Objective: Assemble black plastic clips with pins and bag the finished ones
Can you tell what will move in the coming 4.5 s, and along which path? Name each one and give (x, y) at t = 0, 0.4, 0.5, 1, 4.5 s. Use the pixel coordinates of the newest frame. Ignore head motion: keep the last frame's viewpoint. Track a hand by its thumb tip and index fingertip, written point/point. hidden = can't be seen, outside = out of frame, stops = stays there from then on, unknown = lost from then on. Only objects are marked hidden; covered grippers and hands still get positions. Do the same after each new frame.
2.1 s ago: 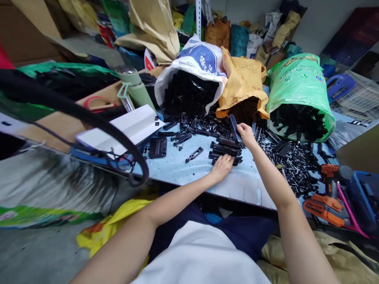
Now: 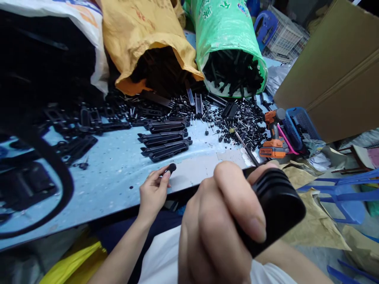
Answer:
black plastic clip base: hidden (227, 174) (191, 162) (193, 163) (204, 162)
short black plastic hinge link: hidden (165, 169) (164, 168) (174, 164) hidden

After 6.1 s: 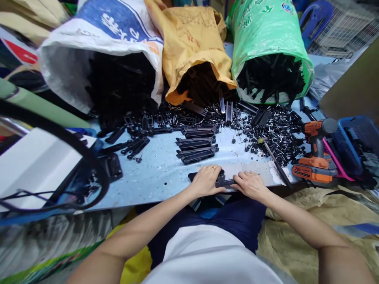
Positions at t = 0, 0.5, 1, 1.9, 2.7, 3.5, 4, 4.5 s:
black plastic clip base: (206, 174) (211, 175) (219, 172) (215, 172) (214, 174) (214, 175) (196, 261) (191, 182)
short black plastic hinge link: hidden hidden (205, 186) (205, 186) (202, 181) (203, 207) (206, 244) hidden
forked black plastic arm: (230, 182) (235, 179) (238, 181) (238, 181) (238, 181) (237, 176) (226, 266) (210, 181)
left hand: (228, 190)/(221, 174) (231, 179)/(226, 168) (227, 149)/(228, 148) (202, 167)/(200, 165) (208, 185)/(204, 189) (228, 183)/(224, 171) (200, 228)/(208, 222) (215, 189)/(215, 171)
right hand: (231, 184)/(235, 180) (234, 180)/(238, 176) (247, 150)/(245, 152) (233, 168)/(229, 168) (202, 177)/(196, 171) (234, 181)/(227, 173) (244, 247)/(238, 227) (215, 143)/(217, 135)

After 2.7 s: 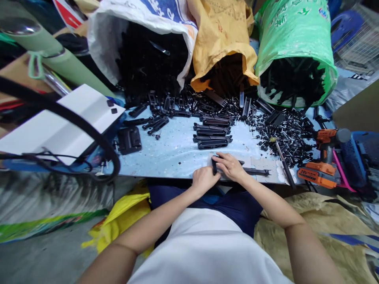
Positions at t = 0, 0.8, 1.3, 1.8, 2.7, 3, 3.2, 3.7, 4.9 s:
black plastic clip base: (229, 162) (227, 163) (234, 216) (219, 163) (209, 152) stops
short black plastic hinge link: (214, 167) (220, 187) (227, 214) hidden hidden hidden hidden hidden hidden
forked black plastic arm: (256, 171) (249, 168) (250, 229) (229, 165) hidden hidden hidden hidden hidden
black plastic clip base: hidden hidden hidden hidden (248, 137) (247, 154) (244, 163) (234, 167) (230, 159)
short black plastic hinge link: hidden hidden hidden hidden (164, 119) (222, 170) (222, 160) (228, 160) (225, 154)
left hand: (219, 172)/(214, 176) (237, 174)/(235, 162) (226, 199)/(225, 199) (228, 175)/(230, 159) (168, 122)/(165, 116) (222, 172)/(221, 170) (220, 164)/(221, 161) (224, 163)/(228, 152) (224, 158)/(229, 148)
right hand: (216, 163)/(210, 157) (244, 172)/(238, 165) (261, 222)/(251, 209) (234, 134)/(235, 127) (245, 140)/(242, 134) (244, 155)/(242, 146) (247, 166)/(249, 154) (233, 158)/(227, 148) (224, 163)/(224, 145)

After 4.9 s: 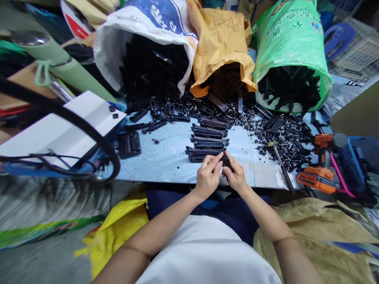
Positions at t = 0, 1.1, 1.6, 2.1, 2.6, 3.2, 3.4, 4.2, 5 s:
black plastic clip base: (227, 164) (206, 172) (207, 176) (207, 176) (210, 171) (209, 168) (209, 169) (207, 171) (220, 169)
forked black plastic arm: hidden hidden hidden hidden (277, 114) (243, 170) (241, 166) (234, 180) (244, 175)
left hand: (221, 163)/(227, 152) (212, 172)/(218, 167) (208, 180)/(215, 167) (209, 180)/(218, 167) (217, 173)/(220, 170) (219, 171)/(220, 166) (221, 172)/(221, 168) (227, 187)/(223, 170) (243, 166)/(245, 156)
right hand: (222, 168)/(221, 150) (286, 120)/(291, 118) (299, 114)/(306, 115) (286, 113)/(290, 108) (269, 119)/(269, 115) (241, 180)/(241, 173) (243, 170)/(239, 158) (233, 182)/(235, 177) (242, 177)/(245, 174)

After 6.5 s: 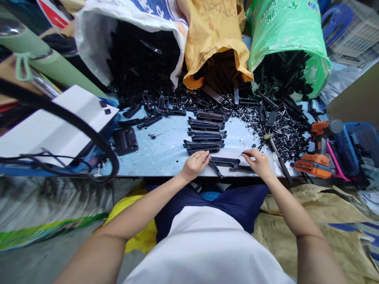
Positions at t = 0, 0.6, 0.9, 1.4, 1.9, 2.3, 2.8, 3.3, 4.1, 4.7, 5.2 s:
orange and grey cordless drill: (319, 148) (319, 148) (319, 148) (319, 148) (319, 148) (319, 148) (328, 151) (290, 129) (205, 81) (208, 100) (199, 116)
black plastic clip base: (224, 160) (225, 161) (229, 163) (229, 219) (208, 165) (197, 161) (201, 160) stops
short black plastic hinge link: (216, 169) (216, 169) (217, 181) (220, 216) hidden hidden hidden hidden hidden hidden hidden
forked black plastic arm: (244, 169) (243, 168) (243, 167) (244, 225) (219, 166) hidden hidden hidden hidden hidden hidden
left hand: (207, 158)/(211, 154) (214, 164)/(216, 159) (232, 169)/(231, 157) (217, 205)/(224, 208) (220, 175)/(217, 158) (218, 157)/(213, 140) (226, 126)/(218, 116) (230, 128)/(219, 118) (231, 128)/(219, 117) (229, 144)/(217, 130) (228, 146)/(218, 132)
right hand: (243, 154)/(242, 155) (241, 162)/(237, 161) (239, 169)/(244, 162) (255, 224)/(240, 206) (268, 144)/(276, 138) unknown

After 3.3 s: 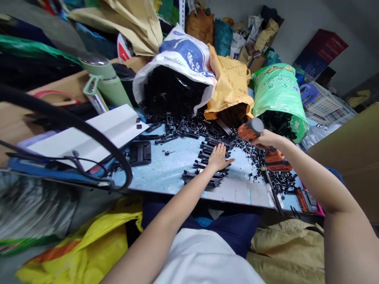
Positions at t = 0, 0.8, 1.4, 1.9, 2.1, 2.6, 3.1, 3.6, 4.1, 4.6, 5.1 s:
orange and grey cordless drill: (283, 168) (225, 124) (225, 137) (218, 151) (216, 153) (206, 165) (252, 143) (255, 133) (251, 141) (251, 151) (249, 162)
left hand: (234, 158)/(224, 146) (235, 158)/(224, 146) (233, 171)/(222, 157) (231, 173)/(222, 159) (231, 173)/(223, 160) (230, 173)/(223, 160) (224, 164)/(216, 152) (219, 153)/(218, 144) (219, 155)/(218, 145) (224, 171)/(218, 158) (215, 186)/(213, 168)

